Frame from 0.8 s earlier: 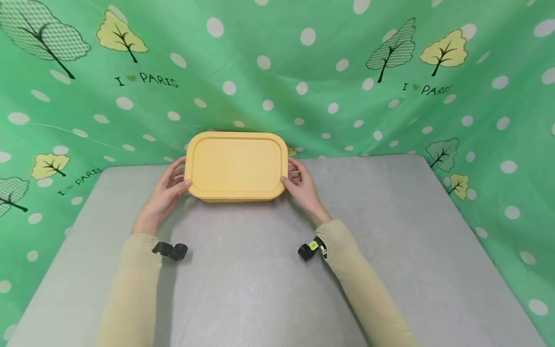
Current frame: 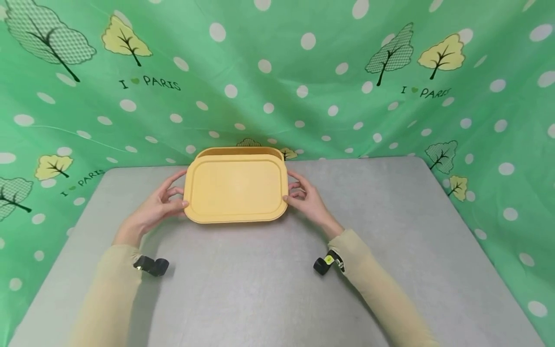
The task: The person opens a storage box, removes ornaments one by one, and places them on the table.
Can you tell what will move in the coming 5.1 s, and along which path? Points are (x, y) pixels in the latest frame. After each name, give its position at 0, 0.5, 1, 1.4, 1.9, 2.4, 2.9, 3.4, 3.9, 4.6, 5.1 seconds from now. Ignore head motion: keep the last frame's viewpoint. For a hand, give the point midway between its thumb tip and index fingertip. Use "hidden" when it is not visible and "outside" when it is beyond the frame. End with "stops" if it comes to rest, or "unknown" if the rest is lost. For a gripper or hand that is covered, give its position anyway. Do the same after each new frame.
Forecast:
yellow box lid: (236, 188) (235, 203) (235, 221) (233, 230) (233, 238) stops
left hand: (181, 188) (178, 200) (176, 216) (173, 224) (174, 229) (177, 230) (177, 232) (178, 226) (176, 216) (187, 178) (196, 173)
right hand: (282, 184) (283, 199) (284, 215) (282, 223) (281, 229) (280, 231) (280, 232) (282, 230) (285, 226) (286, 216) (286, 216)

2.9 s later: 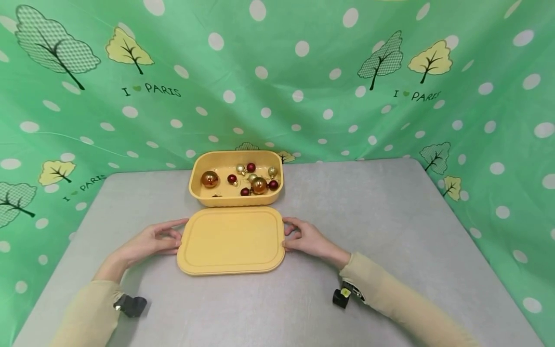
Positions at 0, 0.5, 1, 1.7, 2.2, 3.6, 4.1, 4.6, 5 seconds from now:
left hand: (177, 234) (178, 228) (177, 218) (187, 181) (196, 177) stops
right hand: (279, 233) (280, 231) (283, 227) (284, 217) (284, 218) (265, 179) (253, 175) (243, 177) (241, 183)

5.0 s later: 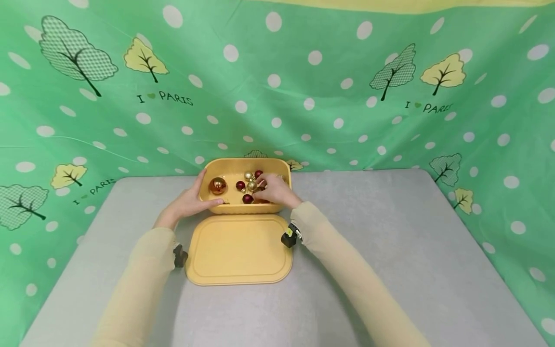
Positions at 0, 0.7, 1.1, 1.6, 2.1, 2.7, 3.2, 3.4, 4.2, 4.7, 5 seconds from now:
large amber-gold ball ornament: (262, 195) (261, 189) (272, 185) (293, 190) (310, 199) (315, 199) stops
right hand: (250, 191) (254, 183) (267, 181) (287, 187) (303, 195) (309, 197) (305, 195) (306, 194) (305, 185) (290, 183) (267, 184)

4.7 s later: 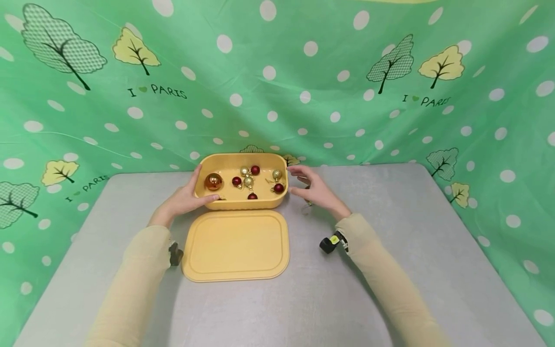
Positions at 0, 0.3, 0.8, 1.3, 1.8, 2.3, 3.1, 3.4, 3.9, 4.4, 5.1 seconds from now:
small red ball ornament: (252, 197) (252, 197) (252, 197) (252, 196) (248, 190) (253, 176) (289, 184) (299, 185) (318, 186) (329, 193) (326, 195)
right hand: (286, 179) (263, 179) (246, 184) (243, 194) (242, 193) (248, 174) (282, 185) (292, 186) (312, 187) (324, 194) (322, 197)

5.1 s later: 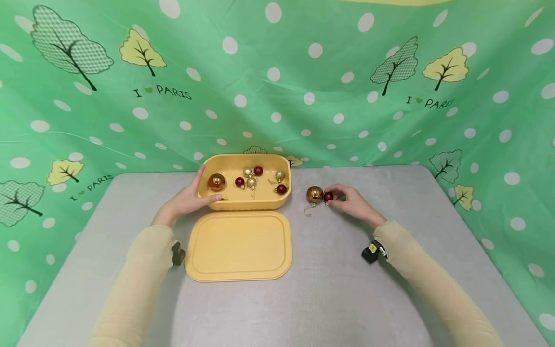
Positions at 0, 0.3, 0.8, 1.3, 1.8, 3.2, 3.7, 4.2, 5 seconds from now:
right hand: (325, 198) (323, 198) (321, 198) (325, 191) (309, 190) (246, 179) (244, 180) (243, 187) (244, 176)

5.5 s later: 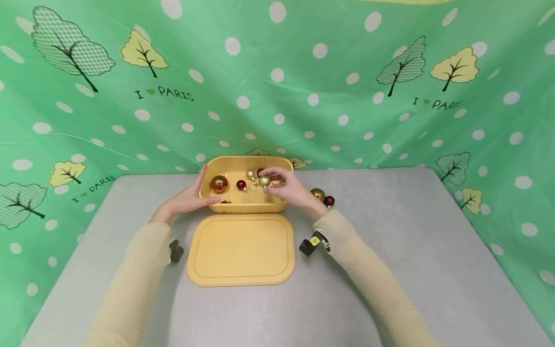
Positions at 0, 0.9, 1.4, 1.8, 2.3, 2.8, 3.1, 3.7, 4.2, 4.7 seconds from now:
small pale gold ball ornament: (264, 181) (301, 188) (319, 191) (332, 195) (341, 201) (340, 201) (339, 201) (338, 202) (338, 202) hidden
right hand: (258, 183) (296, 188) (315, 192) (329, 197) (338, 202) (336, 203) (335, 203) (334, 204) (335, 202) (328, 196)

